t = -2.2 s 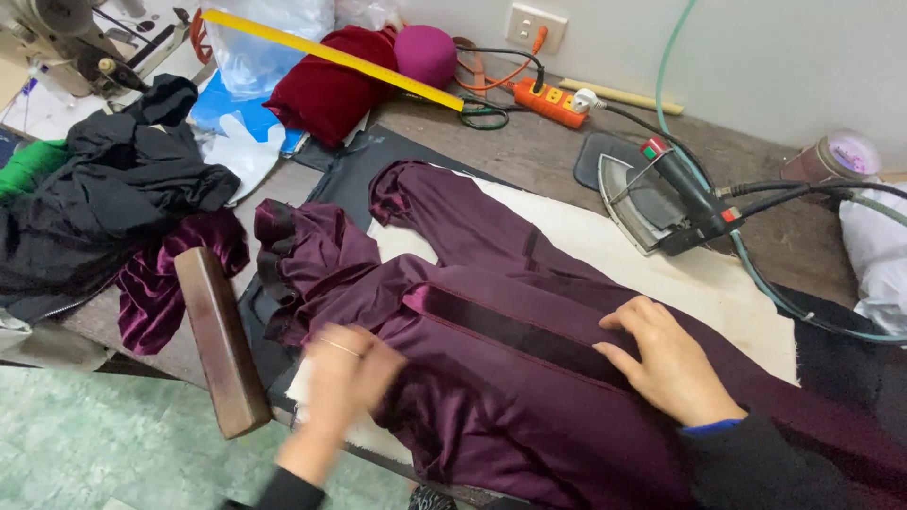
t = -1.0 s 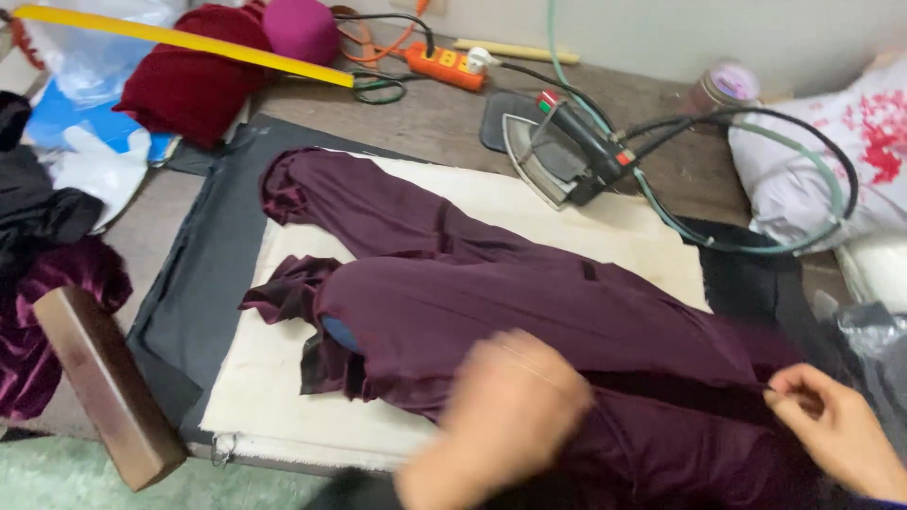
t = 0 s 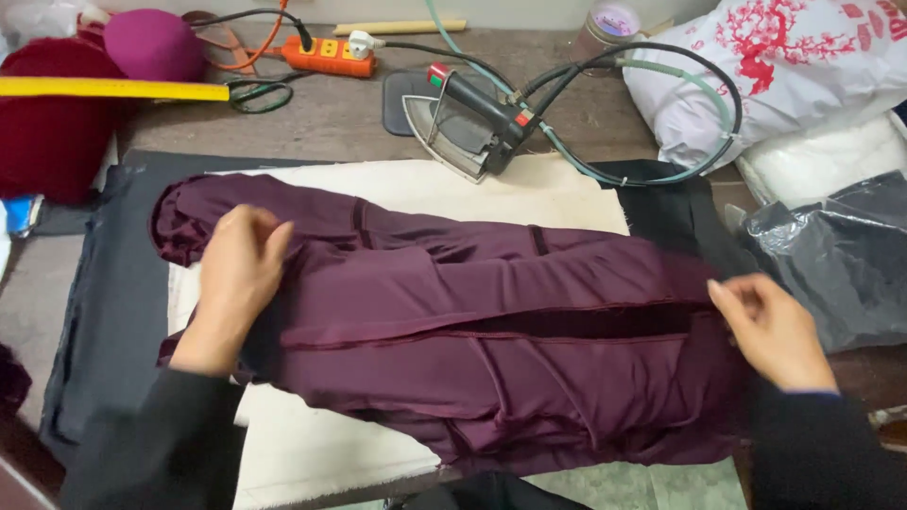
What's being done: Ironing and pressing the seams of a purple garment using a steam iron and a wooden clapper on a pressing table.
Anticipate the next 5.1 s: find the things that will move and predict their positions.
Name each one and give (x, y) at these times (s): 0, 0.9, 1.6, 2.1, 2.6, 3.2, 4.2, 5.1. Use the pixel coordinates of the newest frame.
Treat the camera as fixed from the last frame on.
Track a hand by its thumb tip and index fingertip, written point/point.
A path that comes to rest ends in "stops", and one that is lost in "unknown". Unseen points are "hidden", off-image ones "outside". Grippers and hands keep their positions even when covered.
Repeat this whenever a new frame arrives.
purple garment: (461, 319) (469, 327) (461, 326) (465, 323) (460, 315) (423, 292) (418, 322) (349, 341)
steam iron: (465, 125) (465, 125) (465, 125) (465, 125) (465, 125) (465, 128) (595, 271) (449, 308)
left hand: (288, 232)/(274, 240) (293, 347)/(278, 355) (269, 344)/(262, 324) (391, 353)/(382, 316) (360, 354)/(344, 318) (343, 317)/(331, 319) (332, 321)/(256, 325) (283, 323)/(246, 328)
right hand: (714, 291)/(723, 302) (781, 352)/(780, 348) (590, 364)/(593, 328) (574, 375)/(579, 308) (544, 391)/(534, 310) (485, 118)/(493, 98) (614, 278)/(611, 249) (430, 328)/(464, 283)

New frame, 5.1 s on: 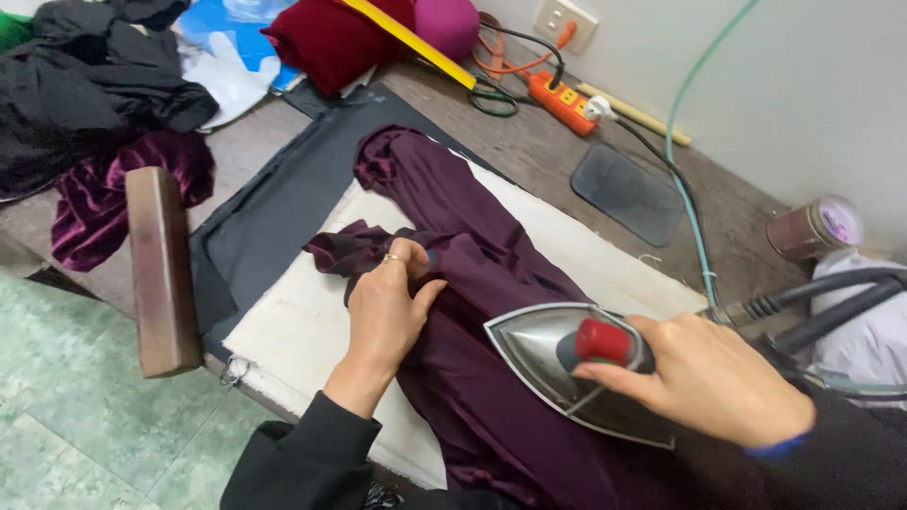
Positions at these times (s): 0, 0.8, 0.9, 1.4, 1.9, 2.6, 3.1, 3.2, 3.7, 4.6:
purple garment: (475, 333) (477, 322) (477, 322) (477, 322) (477, 322) (568, 402) (557, 391) (556, 378) (528, 385) (492, 357)
steam iron: (588, 368) (601, 360) (659, 368) (656, 232) (648, 227) stops
wooden clapper: (162, 272) (157, 261) (161, 260) (156, 255) (216, 228) (453, 271) (187, 246) (193, 237) (186, 239) (171, 245)
left hand: (443, 283)/(419, 268) (194, 296)/(140, 273) (186, 295)/(136, 273) (188, 283)/(129, 277) (232, 284)/(189, 243) (414, 314)/(416, 253) (202, 272)/(157, 251) (203, 266)/(165, 239) (380, 282)/(372, 241) (388, 295)/(387, 290)
right hand: (580, 376)/(625, 359) (589, 357)/(625, 342) (645, 342)/(673, 342) (652, 188)/(679, 226) (712, 240)/(708, 235) outside outside (764, 450)/(761, 453) outside outside/(663, 472)

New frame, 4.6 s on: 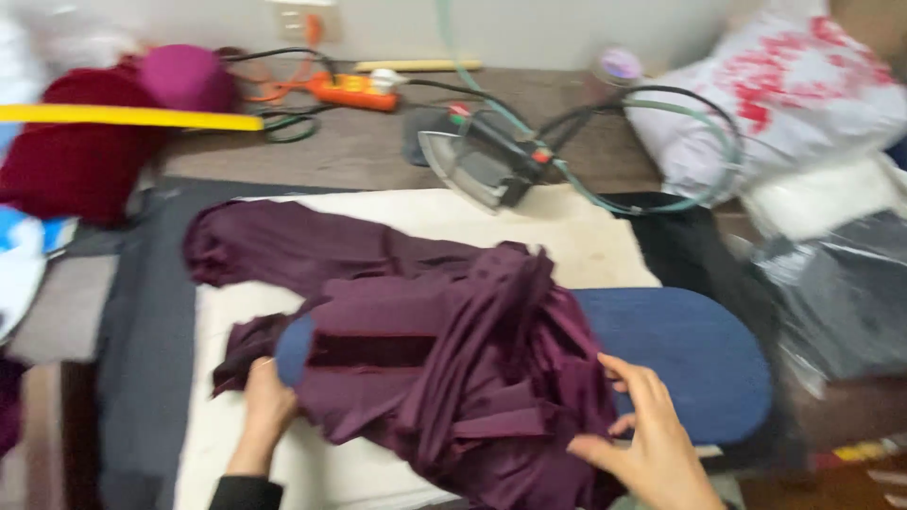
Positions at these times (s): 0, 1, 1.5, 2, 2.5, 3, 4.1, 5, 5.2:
purple garment: (432, 354) (67, 209) (199, 353) (213, 348) (202, 356) (97, 344) (215, 365) (236, 351) (236, 342)
left hand: (303, 371)/(299, 367) outside (199, 352)/(179, 308) (112, 367)/(83, 341) (238, 400)/(213, 386) outside (345, 442)/(336, 417) (292, 364)/(280, 373) (290, 371)/(273, 366)
right hand: (572, 431)/(596, 359) outside/(6, 55) (226, 358)/(206, 267) (259, 330)/(237, 287) (242, 322)/(225, 304) (40, 94)/outside (390, 288)/(344, 289) (409, 347)/(376, 307) (428, 310)/(399, 280)

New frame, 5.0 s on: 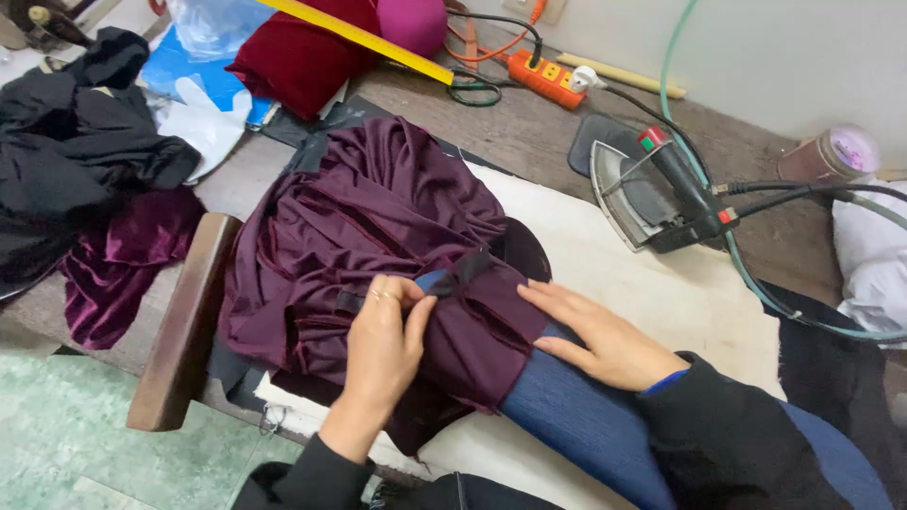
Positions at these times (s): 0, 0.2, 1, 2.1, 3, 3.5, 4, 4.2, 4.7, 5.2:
purple garment: (383, 269) (385, 261) (390, 274) (379, 271) (370, 270) (367, 261) (366, 267) stops
steam iron: (656, 194) (656, 194) (656, 194) (672, 210) (568, 374) (683, 256) (617, 240) (596, 226) stops
left hand: (432, 305)/(420, 307) (430, 310)/(420, 298) (529, 435)/(534, 421) (460, 343)/(471, 306) (408, 314)/(435, 288) (416, 303)/(438, 284) (460, 302)/(435, 281) (461, 302)/(428, 274) (458, 302)/(436, 285) (457, 303)/(443, 294)
right hand: (542, 340)/(524, 289) (576, 315)/(555, 274) (650, 201)/(644, 180) (673, 159)/(713, 205) (562, 355)/(601, 346) (672, 205)/(732, 246) (614, 196)/(656, 213) (535, 213)/(531, 181) (453, 300)/(448, 281) (439, 282)/(445, 283)

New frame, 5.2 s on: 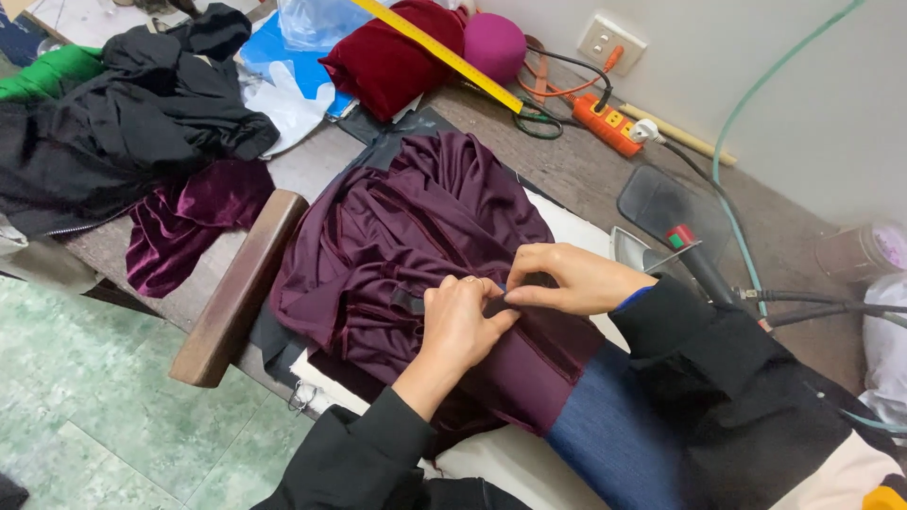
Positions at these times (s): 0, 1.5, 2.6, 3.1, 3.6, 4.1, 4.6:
purple garment: (422, 269) (436, 256) (439, 249) stops
left hand: (515, 319)/(500, 308) (524, 348)/(535, 325) (514, 353)/(530, 328) (442, 348)/(455, 340) (514, 353)/(536, 325) (503, 331)/(533, 317) (525, 335)/(532, 331)
right hand: (510, 296)/(511, 298) (556, 330)/(544, 323) (554, 329)/(542, 319) (551, 337)/(541, 323) (558, 334)/(543, 319) (547, 329)/(540, 323) (557, 334)/(555, 327)

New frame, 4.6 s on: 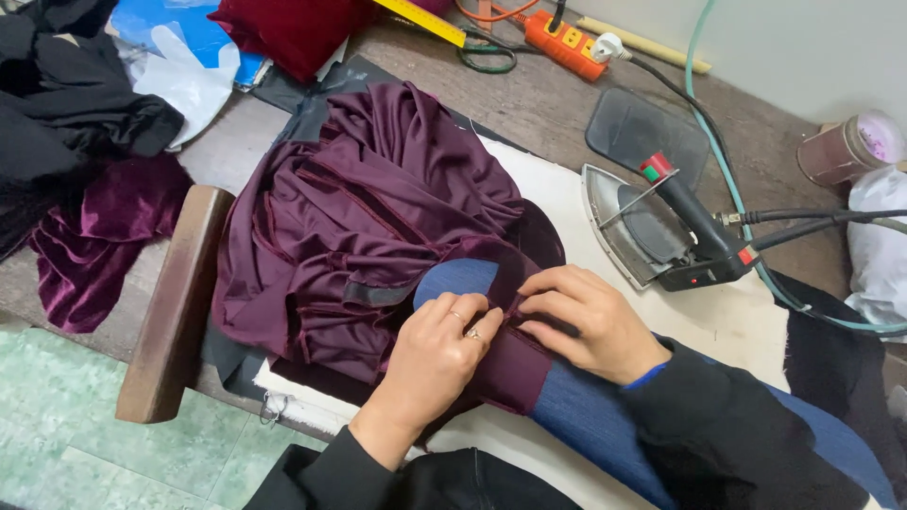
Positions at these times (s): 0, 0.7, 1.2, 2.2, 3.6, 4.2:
purple garment: (376, 245) (382, 229) (368, 215) (347, 269) (305, 265) (305, 265)
steam iron: (660, 227) (660, 227) (657, 223) (608, 339) (592, 366) (755, 320)
wooden clapper: (174, 303) (174, 303) (174, 303) (174, 303) (180, 284) (501, 306)
left hand: (489, 323)/(496, 317) (495, 367)/(498, 313) (501, 370)/(507, 315) (468, 382)/(486, 336) (215, 295)/(159, 279) (493, 351)/(533, 289)
right hand: (522, 320)/(520, 310) (546, 326)/(513, 307) (675, 198)/(682, 210) (625, 340)/(640, 326) (594, 343)/(632, 351) (765, 241)/(828, 289)

